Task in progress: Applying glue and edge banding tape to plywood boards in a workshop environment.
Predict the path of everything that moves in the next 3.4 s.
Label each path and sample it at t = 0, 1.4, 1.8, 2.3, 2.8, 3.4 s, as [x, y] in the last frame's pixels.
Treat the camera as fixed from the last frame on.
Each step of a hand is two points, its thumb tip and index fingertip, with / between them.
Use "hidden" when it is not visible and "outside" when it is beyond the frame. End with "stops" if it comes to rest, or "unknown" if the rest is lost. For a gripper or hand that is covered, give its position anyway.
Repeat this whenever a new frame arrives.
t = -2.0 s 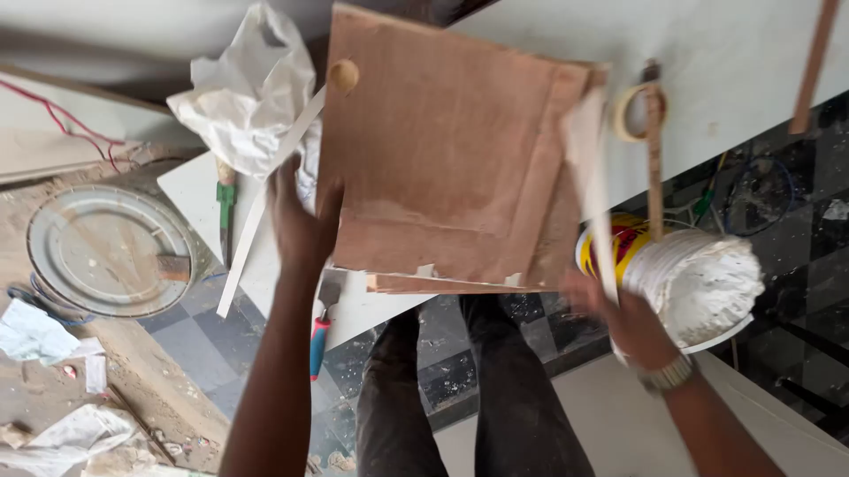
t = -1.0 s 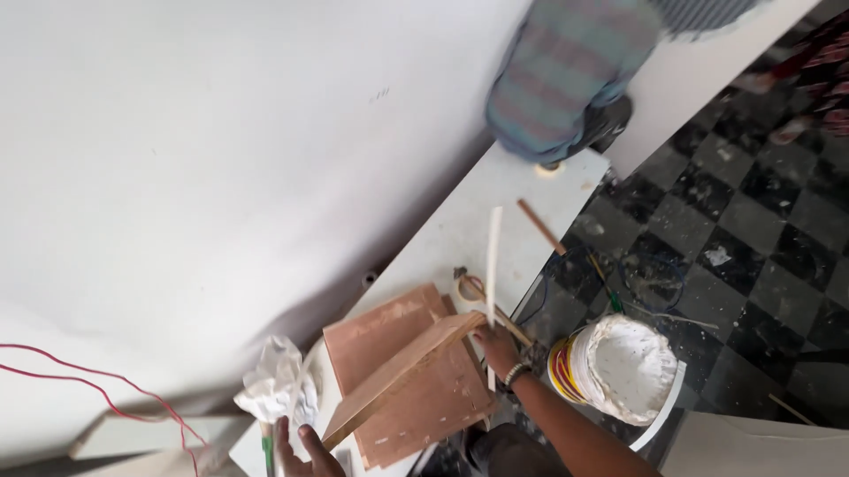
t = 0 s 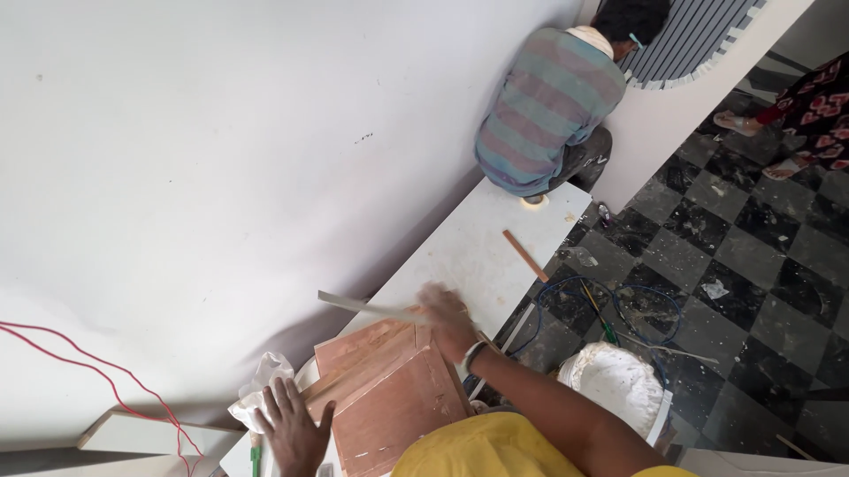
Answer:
brown plywood board: [365, 374] [358, 395] [356, 387] [356, 386] [359, 379] [370, 359]
white edge banding strip: [391, 313] [360, 378] [353, 373] [350, 375] [355, 368] [368, 349]
left hand: [331, 401]/[285, 379] [312, 425]/[286, 410] [302, 418]/[285, 405] [303, 422]/[291, 409] [296, 420]/[290, 409] [294, 413]/[287, 404]
right hand: [432, 315]/[420, 292] [401, 351]/[407, 342] [396, 353]/[378, 346] [401, 353]/[389, 338] [397, 353]/[382, 337] [432, 294]/[442, 294]

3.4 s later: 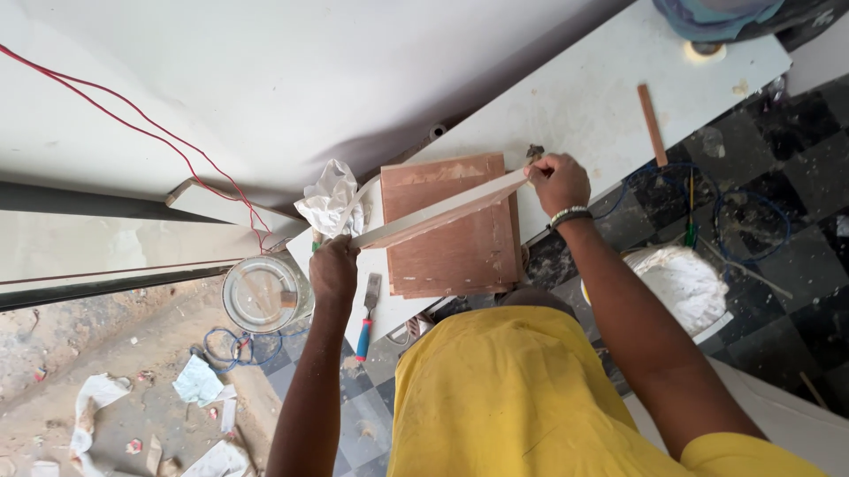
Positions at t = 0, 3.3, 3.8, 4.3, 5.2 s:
brown plywood board: [440, 219] hidden hidden hidden [512, 228]
white edge banding strip: [440, 208] hidden hidden hidden [479, 199]
glue spreader strip: hidden [681, 343] [688, 357] [709, 349] [692, 281]
right hand: [525, 169]/[536, 172] [696, 341]/[701, 341] [705, 354]/[694, 350] [733, 339]/[722, 335] [699, 304]/[679, 290]

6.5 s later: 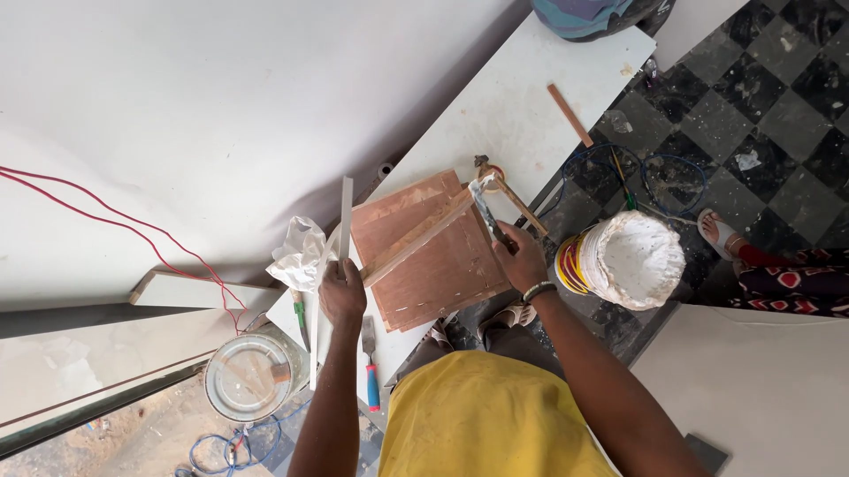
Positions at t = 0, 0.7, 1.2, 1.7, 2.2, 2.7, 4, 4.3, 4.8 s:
brown plywood board: [422, 236] [422, 235] [429, 231] [422, 231] [390, 253] [387, 269] [417, 239] stops
glue spreader strip: [492, 227] [474, 238] [456, 256] [510, 207] [477, 198] [446, 209] [464, 242] [497, 193] [499, 182]
left hand: [347, 258]/[347, 271] [376, 275]/[359, 274] [379, 269]/[363, 268] [376, 271]/[362, 270] [335, 284]/[327, 273] [362, 306]/[344, 297] [371, 280]/[357, 279] stops
right hand: [494, 242]/[499, 220] [478, 259]/[485, 237] [471, 272]/[470, 246] [513, 234]/[513, 204] [491, 218]/[483, 192] [454, 231]/[450, 213] [476, 259]/[475, 234] [510, 215]/[505, 194] [508, 201]/[504, 185]

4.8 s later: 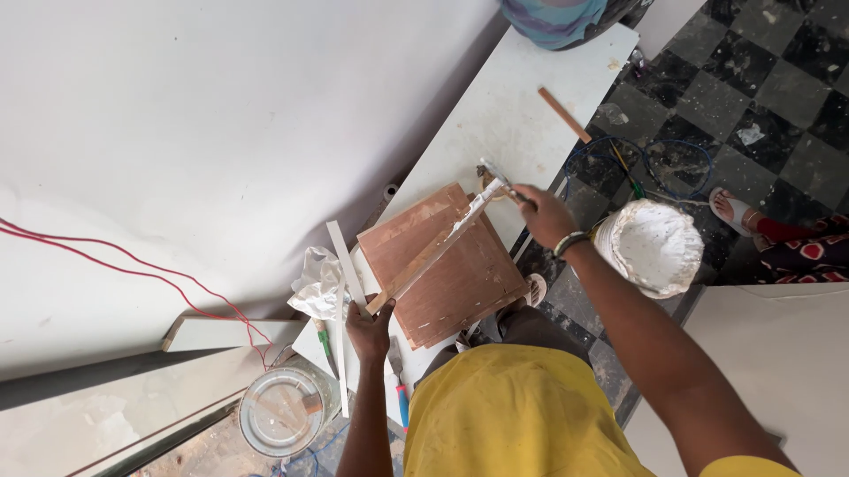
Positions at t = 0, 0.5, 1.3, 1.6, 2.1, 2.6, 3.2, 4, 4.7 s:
glue spreader strip: [511, 189] [459, 278] [471, 247] [429, 266] [462, 250] [410, 334] [383, 345] [410, 330] [446, 259]
right hand: [522, 208]/[516, 192] [476, 285]/[470, 269] [481, 270]/[483, 261] [446, 280]/[438, 259] [466, 272]/[461, 251] [434, 338]/[427, 313] [411, 354]/[402, 328] [437, 331]/[428, 312] [460, 272]/[452, 257]

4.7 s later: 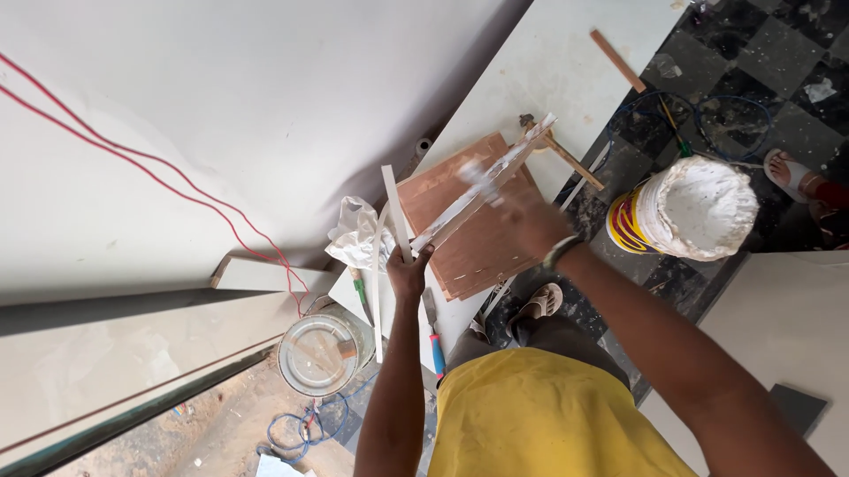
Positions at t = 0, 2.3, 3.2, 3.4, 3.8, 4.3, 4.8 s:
brown plywood board: [480, 189] [387, 231] [418, 213] [435, 212] [448, 204] [451, 194] [450, 190]
white edge banding strip: [401, 228] hidden hidden [371, 225] [422, 187] [454, 179] [448, 183]
glue spreader strip: [494, 196] [700, 198] [665, 206] stops
left hand: [432, 247]/[420, 247] [332, 286]/[331, 290] [372, 261]/[359, 259] [386, 258]/[375, 249] [402, 249]/[386, 241] [394, 249]/[379, 238] [389, 250]/[375, 238]
right hand: [503, 216]/[495, 202] [704, 206]/[715, 205] [378, 170]/[391, 134] [364, 183]/[375, 160] [454, 118]/[450, 117] [522, 103]/[520, 96] [517, 112]/[518, 108]

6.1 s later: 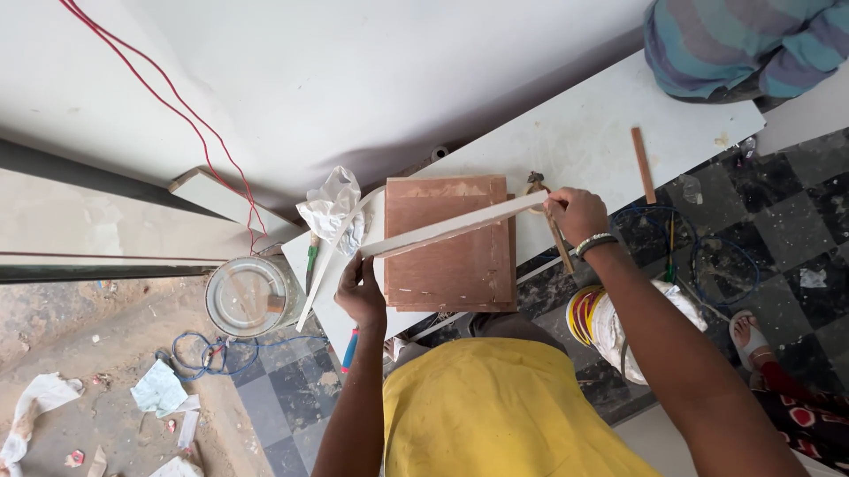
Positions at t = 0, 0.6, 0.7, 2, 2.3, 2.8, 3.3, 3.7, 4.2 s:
brown plywood board: [454, 229] [462, 235] [462, 237] [470, 227] [468, 226] [466, 254] [437, 280] [425, 257] [446, 242]
white edge banding strip: [454, 224] [462, 230] [462, 231] [471, 224] [463, 225] [451, 282] [418, 307] [423, 254] [443, 234]
wooden-handled hammer: [554, 228] [554, 228] [554, 228] [554, 228] [574, 216] [588, 217] [578, 219] stops
masking tape roll: [537, 196] [537, 196] [537, 196] [537, 196] [537, 196] [537, 196] [566, 200] [557, 293] [549, 211]
left hand: [368, 261]/[357, 255] [379, 266]/[369, 247] [378, 263]/[372, 248] [389, 260]/[377, 245] [388, 255]/[377, 240] [396, 279]/[381, 272] [344, 318]/[340, 303] [353, 287]/[338, 269] [366, 273]/[354, 262]
right hand: [545, 204]/[551, 201] [547, 213]/[546, 193] [548, 212]/[548, 197] [669, 240]/[666, 243] [601, 243]/[588, 256] [601, 215]/[615, 198] [583, 203]/[583, 200] [576, 288]/[566, 287] [543, 212]/[543, 209]

